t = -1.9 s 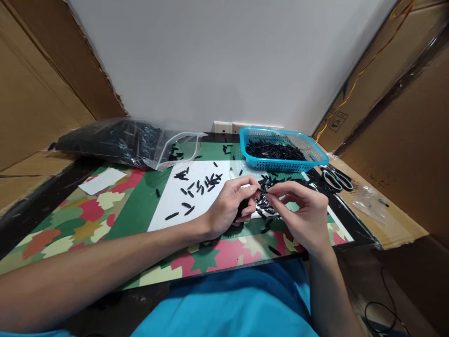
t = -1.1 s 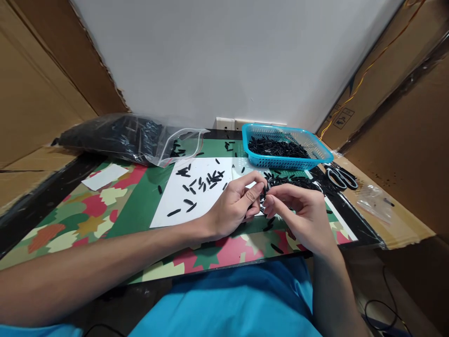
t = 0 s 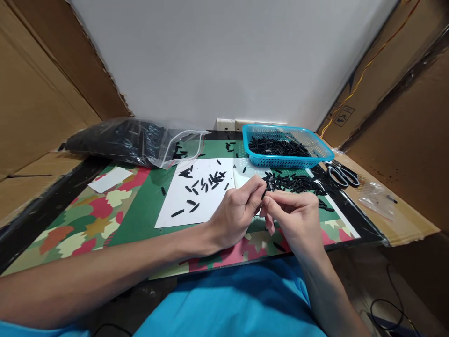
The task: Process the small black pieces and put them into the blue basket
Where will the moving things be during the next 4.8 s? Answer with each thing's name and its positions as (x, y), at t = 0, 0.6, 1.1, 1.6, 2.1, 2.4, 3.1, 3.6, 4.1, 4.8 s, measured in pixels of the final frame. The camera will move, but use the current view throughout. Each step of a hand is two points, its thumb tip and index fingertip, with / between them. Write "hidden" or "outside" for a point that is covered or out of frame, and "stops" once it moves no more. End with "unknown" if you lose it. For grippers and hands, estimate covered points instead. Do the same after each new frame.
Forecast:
small black piece: (264, 195) (266, 190) (262, 190) (263, 191) (264, 191) (264, 192) (269, 188) (271, 188) hidden hidden
left hand: (267, 189)/(261, 203) (265, 189)/(264, 201) (266, 182)/(263, 197) (267, 185)/(263, 199) (268, 184)/(264, 198) (271, 183)/(267, 198) (267, 188)/(268, 194) (269, 191)/(269, 198) (257, 171)/(259, 192) (263, 174)/(267, 184)
right hand: (261, 197)/(259, 219) (267, 195)/(265, 208) (260, 197)/(254, 205) (263, 197)/(257, 209) (258, 201)/(259, 213) (259, 205)/(256, 206) (272, 195)/(272, 197) (275, 197)/(272, 194) (282, 155)/(285, 146) (256, 203)/(246, 208)

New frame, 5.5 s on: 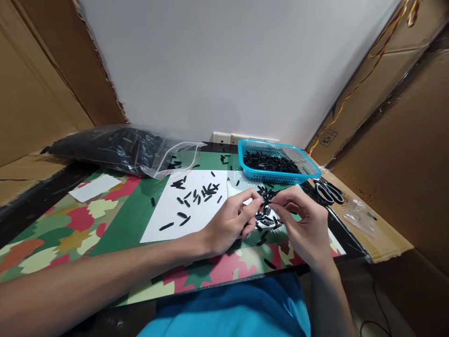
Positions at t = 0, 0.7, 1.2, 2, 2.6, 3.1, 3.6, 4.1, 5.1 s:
left hand: (264, 199)/(261, 211) (264, 200)/(257, 219) (261, 198)/(255, 220) (262, 198)/(251, 218) (264, 197)/(250, 217) (260, 195)/(251, 215) (254, 187)/(256, 201) (258, 191)/(256, 203) (263, 193)/(249, 212)
right hand: (274, 203)/(273, 209) (272, 205)/(270, 208) (270, 206)/(269, 212) (269, 205)/(267, 209) (269, 207)/(266, 212) (295, 168)/(296, 167) (243, 231)/(240, 234) (261, 208)/(259, 212) (265, 205)/(264, 207)

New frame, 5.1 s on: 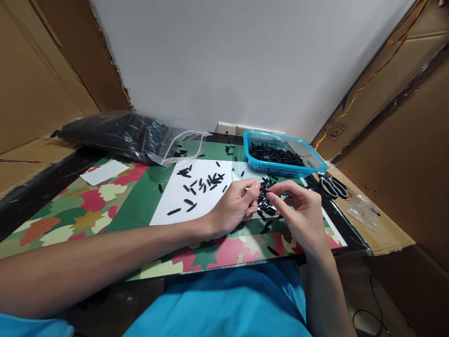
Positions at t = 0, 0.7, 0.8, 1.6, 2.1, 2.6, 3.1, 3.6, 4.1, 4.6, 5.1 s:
handful of small black pieces: hidden hidden hidden (245, 204) (243, 205) (246, 207) (248, 210) (250, 212) (248, 212) (248, 215) (249, 211)
left hand: (268, 182)/(253, 200) (266, 182)/(255, 201) (267, 184)/(254, 202) (260, 178)/(255, 200) (256, 175)/(254, 195) (262, 178)/(262, 197) (263, 178)/(264, 197) (266, 180)/(264, 200) (268, 184)/(260, 201) (270, 187)/(260, 200) (266, 185)/(262, 200)
right hand: (268, 194)/(267, 196) (270, 191)/(268, 196) (270, 190)/(268, 197) (278, 185)/(275, 197) (270, 177)/(268, 178) (251, 206)/(248, 210) (261, 204)/(252, 210) (257, 204)/(253, 211) (275, 188)/(274, 194) (272, 193)/(272, 192) (274, 194)/(272, 194)

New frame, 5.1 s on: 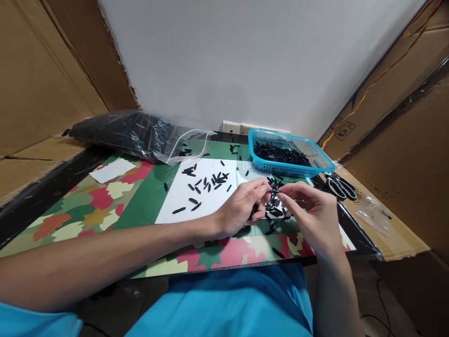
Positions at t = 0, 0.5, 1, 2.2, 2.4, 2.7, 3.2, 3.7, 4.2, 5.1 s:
small black piece: hidden hidden hidden hidden hidden hidden hidden (268, 208) (278, 206) (272, 198)
left hand: (272, 185)/(267, 200) (275, 188)/(265, 207) (275, 187)/(264, 205) (260, 170)/(267, 196) (262, 170)/(268, 196) (267, 174)/(269, 198) (264, 174)/(268, 196) (269, 180)/(264, 200) (282, 198)/(269, 212) (279, 190)/(262, 206)
right hand: (279, 194)/(277, 194) (280, 192)/(277, 198) (279, 192)/(276, 193) (250, 217)/(244, 213) (252, 216)/(247, 205) (258, 209)/(250, 209) (250, 223)/(246, 215) (262, 211)/(269, 212) (271, 208)/(282, 211) (279, 202)/(276, 201)

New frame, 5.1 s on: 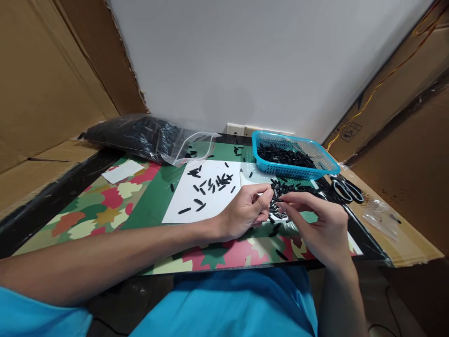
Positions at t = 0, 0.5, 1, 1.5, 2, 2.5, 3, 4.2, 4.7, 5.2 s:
handful of small black pieces: hidden (253, 209) (257, 214) (260, 214) hidden hidden hidden (255, 226) (258, 221) (257, 218)
small black piece: hidden hidden hidden hidden (278, 194) (277, 194) (277, 195) (287, 206) (285, 199) (281, 199)
left hand: (282, 191)/(265, 207) (270, 179)/(266, 199) (273, 180)/(274, 195) (277, 186)/(272, 203) (282, 190)/(268, 206) (278, 189)/(269, 202) (277, 189)/(270, 200) (292, 208)/(283, 218) (284, 195)/(276, 207) (281, 193)/(274, 203)

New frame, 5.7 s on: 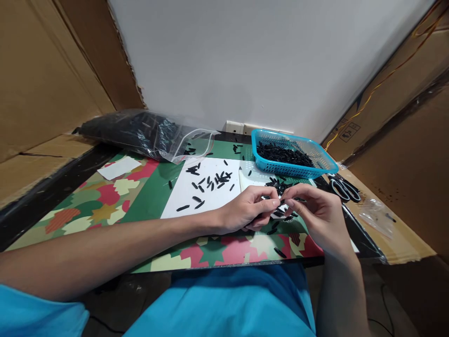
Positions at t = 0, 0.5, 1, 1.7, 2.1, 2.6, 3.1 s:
handful of small black pieces: (253, 224) (256, 214) (253, 212) (254, 210) (254, 213) stops
small black piece: (282, 201) (391, 173) hidden hidden hidden hidden hidden
left hand: (286, 201)/(273, 210) (277, 194)/(272, 208) (270, 178)/(273, 198) (269, 176)/(274, 194) (276, 187)/(271, 203) (281, 191)/(269, 207) (279, 188)/(266, 208)
right hand: (285, 199)/(283, 201) (397, 161)/(384, 161) (280, 193)/(276, 196) (255, 218)/(254, 224) (285, 198)/(282, 200) (285, 196)/(284, 200) (283, 197)/(280, 199)

